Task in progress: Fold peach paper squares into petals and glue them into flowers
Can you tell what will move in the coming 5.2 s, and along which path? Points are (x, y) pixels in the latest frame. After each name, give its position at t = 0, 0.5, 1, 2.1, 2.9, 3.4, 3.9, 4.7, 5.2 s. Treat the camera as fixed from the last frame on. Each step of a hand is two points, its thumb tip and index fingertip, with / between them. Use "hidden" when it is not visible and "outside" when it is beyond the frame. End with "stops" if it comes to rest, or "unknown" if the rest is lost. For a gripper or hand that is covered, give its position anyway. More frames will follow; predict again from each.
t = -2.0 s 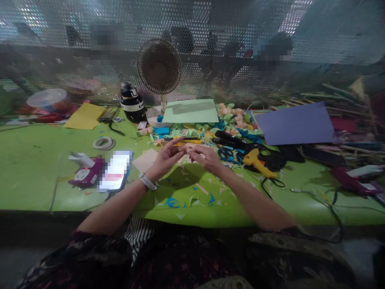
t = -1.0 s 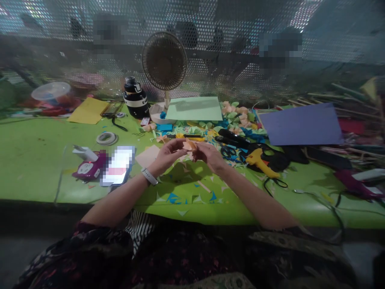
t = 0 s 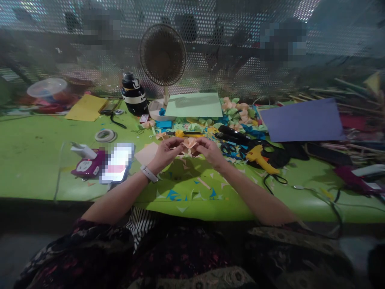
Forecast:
peach paper flower: (190, 144) (190, 145) (191, 145) (182, 149) (188, 162) (191, 154) (190, 153) (187, 153) (186, 155)
small peach paper strip: (205, 183) (205, 183) (205, 183) (201, 181) (197, 163) (198, 156) (192, 145) (189, 136) (189, 136)
dark blue pen: hidden hidden hidden hidden hidden hidden (230, 155) (204, 146) (200, 148)
left hand: (186, 146)/(187, 142) (187, 147)/(186, 146) (187, 147)/(184, 147) (182, 150)/(178, 152) (197, 166)/(196, 165) (194, 158)/(194, 158) (189, 145)/(186, 148) (185, 140)/(187, 140) (188, 142)/(190, 139)
right hand: (192, 148)/(192, 146) (192, 147)/(190, 143) (191, 145)/(193, 145) (208, 187)/(214, 183) (204, 167)/(203, 166) (204, 160)/(204, 159) (231, 153)/(231, 152) (201, 149)/(202, 148) (193, 150)/(193, 149)

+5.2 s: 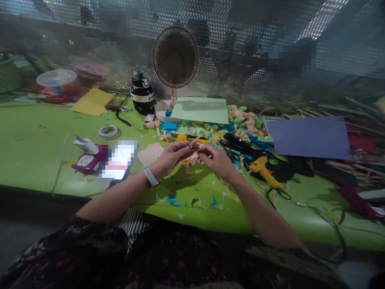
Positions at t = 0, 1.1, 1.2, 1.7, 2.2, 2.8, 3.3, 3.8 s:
left hand: (194, 147)/(195, 144) (194, 150)/(195, 147) (194, 150)/(194, 148) (192, 146)/(186, 150) (193, 148)/(191, 146) (193, 147)/(192, 146) (191, 147)/(188, 146) (191, 146)/(186, 148)
right hand: (198, 155)/(197, 154) (196, 158)/(193, 157) (196, 159)/(193, 159) (193, 157)/(191, 153) (194, 156)/(192, 158) (193, 157)/(190, 153) stops

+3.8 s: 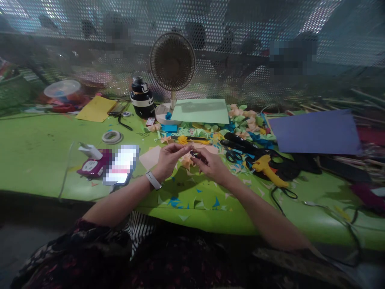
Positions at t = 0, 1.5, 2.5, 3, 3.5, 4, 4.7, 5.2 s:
small peach paper strip: (192, 148) (184, 140) (203, 157) (202, 156) (195, 148) stops
dark blue pen: (200, 157) (197, 157) (212, 148) (212, 147) (207, 147) (202, 153) stops
left hand: (191, 148)/(186, 150) (181, 138)/(178, 140) (200, 164)/(201, 159) (199, 159)/(198, 158) (193, 150)/(192, 149) stops
right hand: (192, 159)/(190, 154) (193, 159)/(193, 161) (201, 148)/(205, 151) (203, 146)/(208, 149) (208, 141)/(204, 153) (197, 152)/(200, 161) (195, 156)/(198, 164) (197, 153)/(200, 163)

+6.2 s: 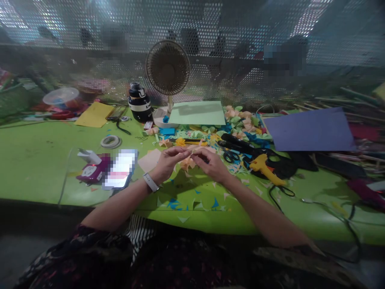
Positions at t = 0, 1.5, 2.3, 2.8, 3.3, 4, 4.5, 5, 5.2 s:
small peach paper strip: (192, 150) (191, 148) (189, 144) (189, 144) (189, 145) (188, 144) (189, 143) (181, 143) (183, 143)
dark blue pen: (201, 157) (199, 157) (198, 157) (201, 157) (201, 156) (200, 156) (200, 155) (200, 158) (212, 151)
left hand: (190, 154)/(185, 153) (187, 151)/(186, 149) (185, 149)/(183, 148) (185, 149)/(184, 147) (185, 150)/(182, 149) (185, 150)/(184, 149) (186, 150)/(184, 149) (180, 144)/(178, 144) (181, 145)/(180, 145)
right hand: (192, 156)/(190, 159) (191, 156)/(190, 161) (192, 157)/(189, 157) (193, 156)/(190, 155) (193, 157)/(191, 155) (193, 157)/(191, 156) (194, 155)/(192, 155) (193, 157)/(193, 157) (206, 151)/(208, 152)

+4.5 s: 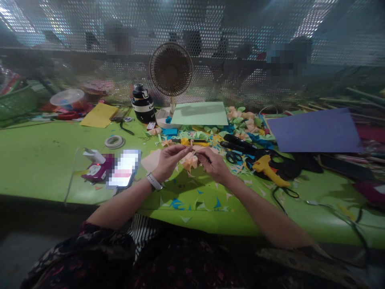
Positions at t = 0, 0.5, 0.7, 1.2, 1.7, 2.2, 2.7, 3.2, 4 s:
small peach paper strip: (192, 144) (184, 143) (186, 144) (198, 154) (198, 155) (198, 153) (198, 153) (198, 152) (193, 159)
dark blue pen: (203, 156) (203, 158) (215, 151) hidden hidden hidden hidden hidden hidden
left hand: (189, 151)/(187, 149) (183, 144)/(181, 144) (184, 145)/(182, 145) (198, 159)/(197, 158) (199, 161)/(196, 158) (198, 159)/(199, 154) (198, 161)/(200, 153) (195, 156)/(196, 151) (191, 158)/(186, 163)
right hand: (197, 156)/(194, 156) (195, 158)/(196, 157) (208, 152)/(210, 153) (201, 157)/(199, 156) (201, 156)/(198, 157) (201, 156)/(198, 157) (201, 157)/(197, 157) (204, 159)/(202, 162) (199, 163)/(196, 164)

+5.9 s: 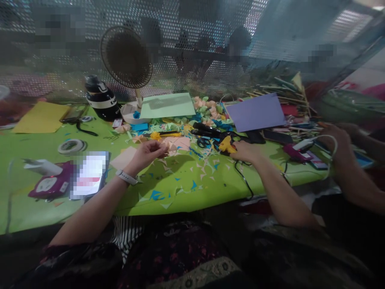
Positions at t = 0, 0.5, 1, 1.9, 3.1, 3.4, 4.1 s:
small peach paper strip: (168, 145) (168, 146) (163, 140) stops
yellow hot glue gun: (227, 146) (242, 135) (202, 126) (184, 138) stops
left hand: (168, 149)/(164, 152) (169, 149)/(165, 153) (164, 144)/(157, 147) stops
right hand: (232, 155)/(234, 150) (237, 141)/(240, 138) (195, 139)/(195, 137) (179, 150)/(183, 148) (179, 151)/(177, 144) stops

